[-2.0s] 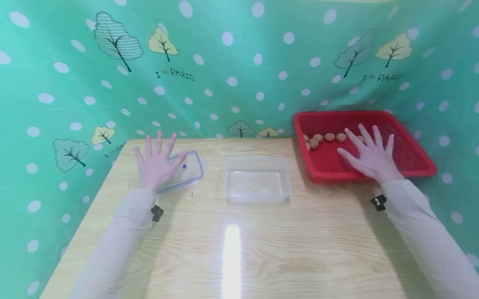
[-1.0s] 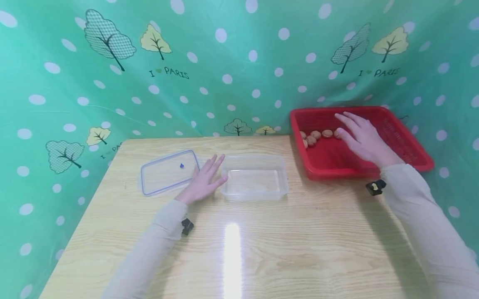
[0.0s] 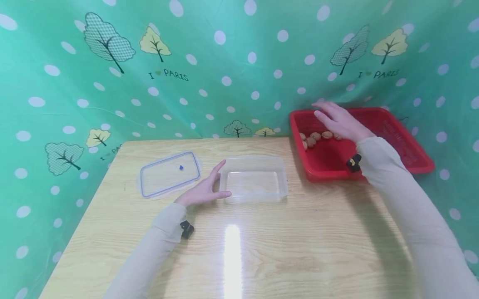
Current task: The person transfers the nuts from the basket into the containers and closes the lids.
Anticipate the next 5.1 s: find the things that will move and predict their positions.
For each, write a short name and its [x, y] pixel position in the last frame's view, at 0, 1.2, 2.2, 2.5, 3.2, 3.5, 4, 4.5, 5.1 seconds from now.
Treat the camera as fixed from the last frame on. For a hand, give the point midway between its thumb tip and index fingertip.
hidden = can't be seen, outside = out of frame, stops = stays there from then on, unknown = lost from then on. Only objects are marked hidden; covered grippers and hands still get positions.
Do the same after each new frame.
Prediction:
light brown walnut: [305, 145] [305, 145] [305, 145] [305, 145] [305, 142] [305, 139] [305, 135] [305, 130] [300, 127]
right hand: [313, 111] [301, 139] [302, 144] [301, 145] [302, 141] [304, 139] [305, 136] [305, 129] [300, 125]

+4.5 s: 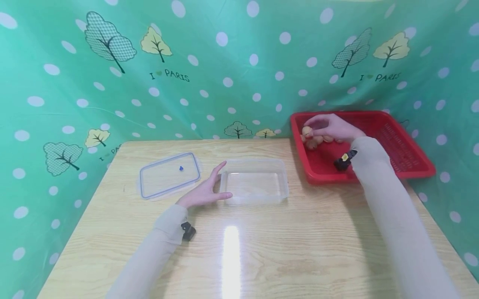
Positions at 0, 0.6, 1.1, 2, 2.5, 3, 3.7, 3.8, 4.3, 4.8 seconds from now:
light brown walnut: [307, 132] [301, 129] [293, 130] [267, 141] [252, 150] [239, 160] [233, 169] [232, 172] [231, 186] [230, 192]
right hand: [306, 131] [301, 127] [292, 129] [265, 140] [250, 148] [237, 160] [230, 170] [228, 173] [228, 186] [228, 193]

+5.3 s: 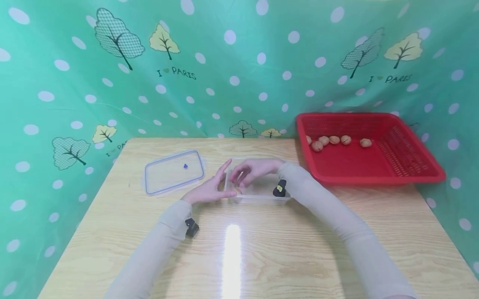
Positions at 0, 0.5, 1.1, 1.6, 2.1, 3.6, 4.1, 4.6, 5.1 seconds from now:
right hand: [232, 184] [237, 167] [250, 155] [267, 151] [286, 139] [316, 133] [317, 138] [315, 146] [312, 150]

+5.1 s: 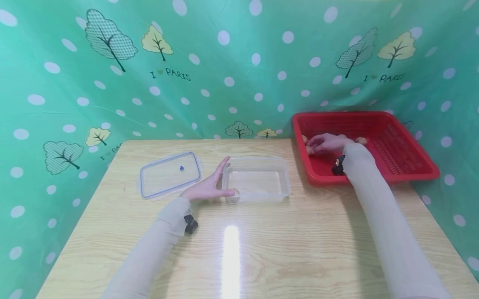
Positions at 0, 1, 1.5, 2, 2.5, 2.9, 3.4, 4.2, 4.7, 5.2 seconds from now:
light brown walnut: [310, 149] [310, 145] [313, 139] [314, 137] [309, 137] [304, 137] [290, 142] [266, 156] [257, 163] [248, 170]
right hand: [309, 150] [310, 144] [314, 140] [316, 137] [312, 136] [305, 135] [290, 140] [265, 154] [256, 161] [248, 169]

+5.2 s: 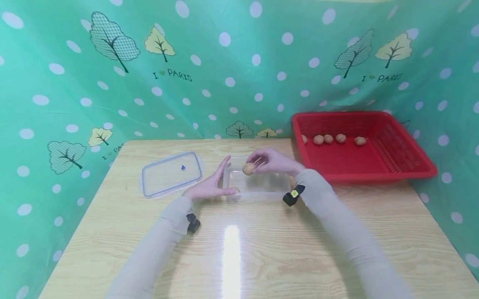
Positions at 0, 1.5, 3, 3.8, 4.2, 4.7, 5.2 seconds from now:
light brown walnut: [249, 169] [235, 182] stops
right hand: [248, 168] [233, 181] [241, 173] [262, 158] [276, 143] [292, 135] [296, 128]

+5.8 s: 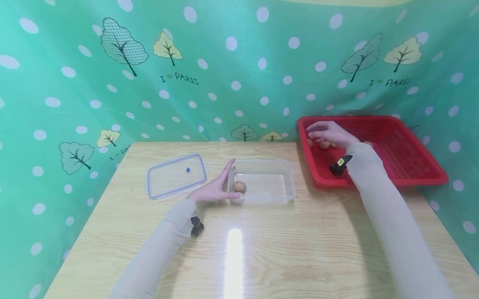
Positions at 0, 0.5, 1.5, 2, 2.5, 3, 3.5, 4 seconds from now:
light brown walnut: [310, 143] [310, 143] [311, 149] [311, 143] [311, 136] [311, 132] [309, 130] [295, 131]
right hand: [307, 132] [309, 135] [309, 150] [308, 143] [311, 137] [311, 132] [309, 130] [294, 131]

